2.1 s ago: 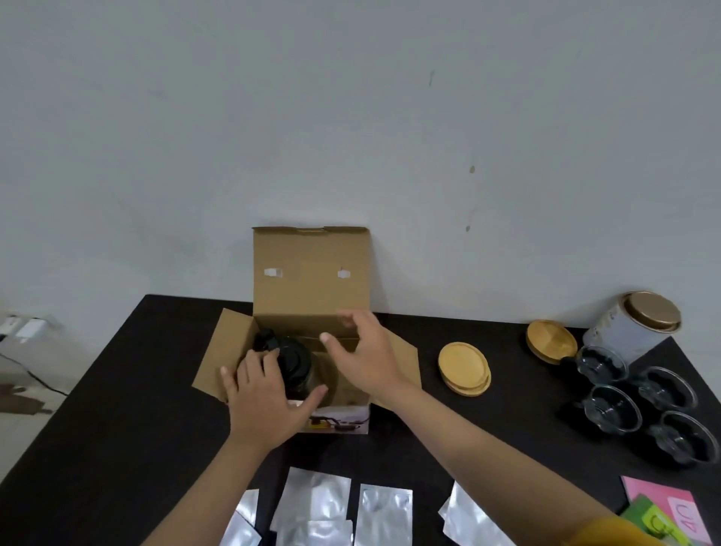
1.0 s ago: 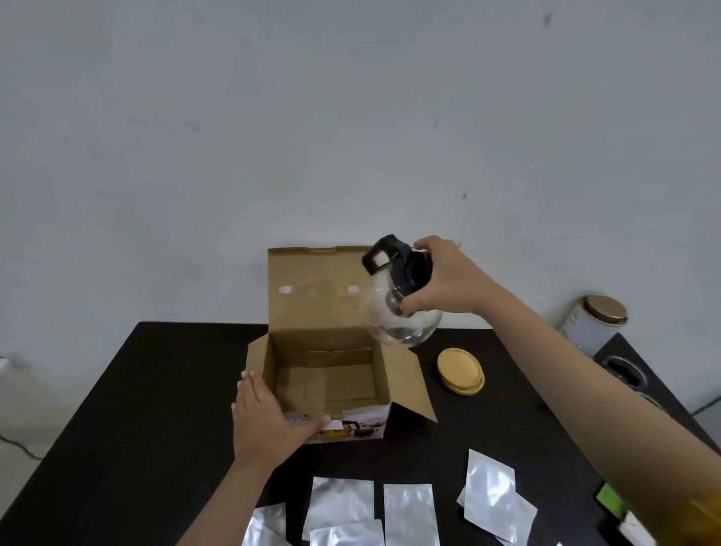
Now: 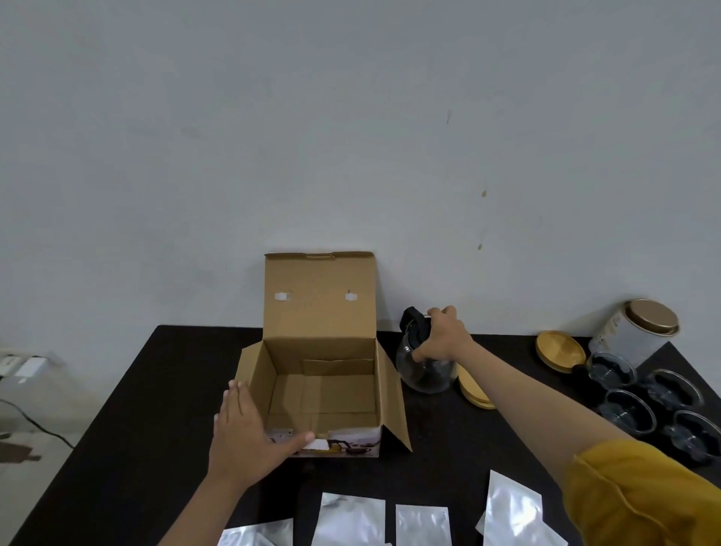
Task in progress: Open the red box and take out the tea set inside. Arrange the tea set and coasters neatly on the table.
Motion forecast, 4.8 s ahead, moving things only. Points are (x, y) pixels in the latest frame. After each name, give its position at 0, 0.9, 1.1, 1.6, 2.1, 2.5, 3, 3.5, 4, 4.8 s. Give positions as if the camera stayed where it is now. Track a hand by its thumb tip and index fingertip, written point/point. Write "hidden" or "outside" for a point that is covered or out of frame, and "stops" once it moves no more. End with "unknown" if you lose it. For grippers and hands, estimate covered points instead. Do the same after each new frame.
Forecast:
red cardboard box: (321, 400) (304, 406) (281, 418) (285, 412) (289, 414) (291, 407) (283, 408) (288, 403) (290, 397) (288, 383)
left hand: (315, 432)/(241, 375) (232, 424)/(229, 416) (216, 424)/(203, 413) (267, 454)/(223, 400) (265, 455)/(223, 403) (268, 453)/(222, 402) (237, 436)/(210, 401) (224, 434)/(217, 411) (245, 430)/(238, 399) (247, 408)/(230, 398)
right hand: (413, 358)/(429, 320) (370, 427)/(367, 430) (348, 444)/(351, 439) (315, 436)/(318, 413) (329, 332)/(340, 330) (313, 336)/(351, 295) (318, 428)/(329, 374) (326, 434)/(334, 391) (291, 453)/(292, 444) (290, 420)/(347, 370)

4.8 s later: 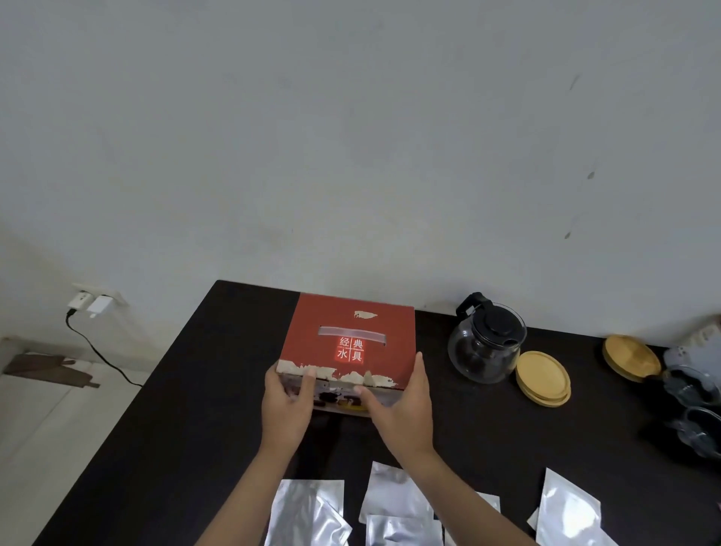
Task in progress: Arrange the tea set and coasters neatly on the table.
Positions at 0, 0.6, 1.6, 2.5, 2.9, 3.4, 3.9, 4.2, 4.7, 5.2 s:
red cardboard box: (347, 351) (350, 306) (342, 306) stops
round wooden coaster: (543, 375) (543, 375) (540, 370) (595, 394) (605, 397) stops
round wooden coaster: (631, 361) (631, 361) (631, 361) (631, 361) (631, 361) (625, 360) (600, 354) (545, 341) (531, 343) (532, 345)
round wooden coaster: (633, 355) (633, 355) (633, 355) (633, 355) (633, 355) (627, 354) (600, 348) (546, 335) (534, 338) (588, 346)
left hand: (312, 370)/(293, 358) (318, 312)/(298, 308) (482, 410)/(438, 385) (483, 412)/(436, 387) stops
right hand: (354, 387)/(411, 347) (352, 325)/(402, 297) (522, 398)/(551, 341) (590, 427)/(582, 366) (584, 406)/(590, 356) (598, 369)/(633, 344) (574, 354)/(605, 339) (523, 337)/(562, 326) (508, 343)/(547, 330) (559, 351)/(602, 341)

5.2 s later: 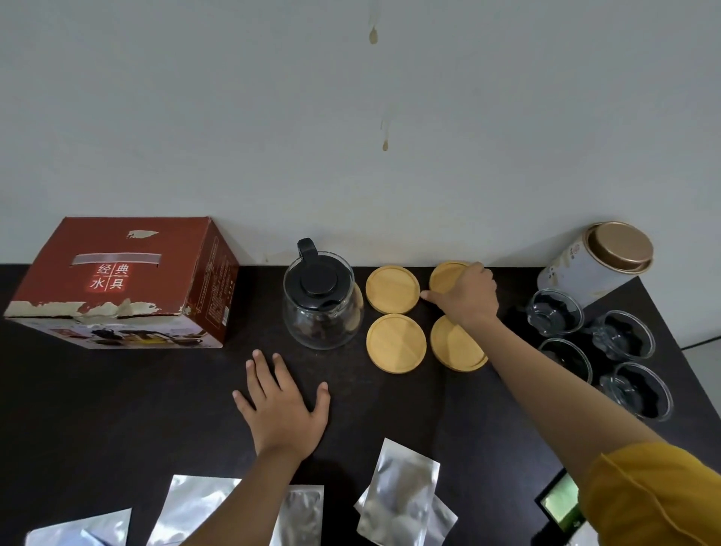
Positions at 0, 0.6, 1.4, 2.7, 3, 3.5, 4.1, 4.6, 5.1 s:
glass cup with black handle: (553, 314) (553, 314) (530, 285) (390, 280) stops
glass cup with black handle: (563, 362) (563, 362) (563, 362) (563, 362) (562, 368) (564, 367) (518, 301) (461, 280) (463, 282)
right hand: (419, 294)/(470, 273) (463, 298)/(495, 276) (522, 309)/(534, 262) (464, 318)/(492, 280) (541, 374)/(598, 368) (536, 360)/(602, 360) (494, 297)/(533, 302) (440, 280)/(478, 274) (526, 334)/(569, 320)

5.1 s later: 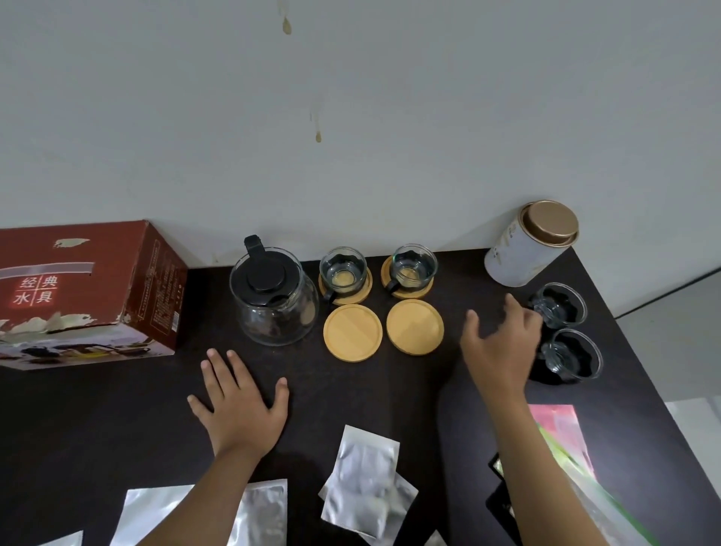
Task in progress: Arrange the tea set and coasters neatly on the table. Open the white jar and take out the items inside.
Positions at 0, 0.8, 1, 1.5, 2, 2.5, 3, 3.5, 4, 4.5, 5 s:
glass cup with black handle: (570, 355) (563, 353) (495, 333) (356, 325) stops
glass cup with black handle: (557, 306) (557, 306) (557, 306) (557, 306) (557, 306) (557, 306) (546, 307) (419, 321) (416, 322) (410, 317) (410, 317)
left hand: (281, 380)/(231, 356) (282, 381)/(232, 357) (281, 381)/(231, 357) (281, 378)/(230, 356) (282, 381)/(232, 357) (282, 379)/(230, 356) (281, 380)/(230, 356) (280, 381)/(230, 355) (280, 379)/(229, 356) (275, 386)/(240, 364) (554, 287)/(507, 243)
right hand: (471, 312)/(509, 295) (538, 341)/(583, 354) (472, 333)/(516, 330) (334, 339)/(373, 312) (333, 342)/(381, 309) (524, 307)/(577, 342) (520, 297)/(567, 305) (400, 337)/(437, 304) (396, 338)/(434, 307) (420, 346)/(469, 313) (570, 231)/(586, 215)

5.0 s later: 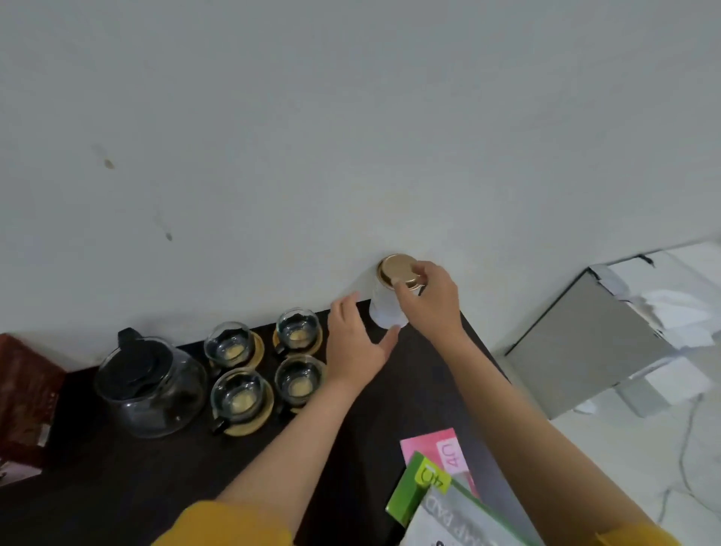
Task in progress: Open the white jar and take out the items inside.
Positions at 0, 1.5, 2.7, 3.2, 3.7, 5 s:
white cylindrical jar: (391, 299) (383, 301) (377, 302) (380, 302) (382, 302) (374, 299)
round gold lid: (400, 270) (384, 277) (381, 278) (386, 278) (391, 278) (404, 344)
left hand: (398, 326)/(359, 295) (403, 311)/(372, 281) (400, 309)/(373, 285) unknown
right hand: (395, 280)/(410, 264) (379, 286)/(406, 275) (383, 283)/(395, 281) unknown

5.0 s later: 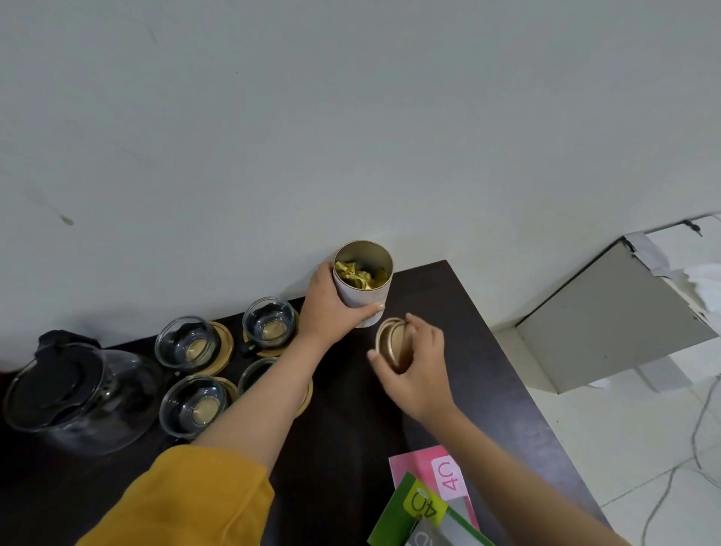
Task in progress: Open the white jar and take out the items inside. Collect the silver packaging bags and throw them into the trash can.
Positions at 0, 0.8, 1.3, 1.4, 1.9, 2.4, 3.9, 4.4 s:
round gold lid: (395, 343) (361, 368) stops
left hand: (383, 305)/(344, 263) (374, 317)/(322, 279) (273, 469)/(223, 425) outside/(181, 505) outside outside outside outside
right hand: (370, 353)/(404, 313) (333, 385)/(378, 335) (319, 493)/(349, 432) outside/(327, 482) outside outside outside outside

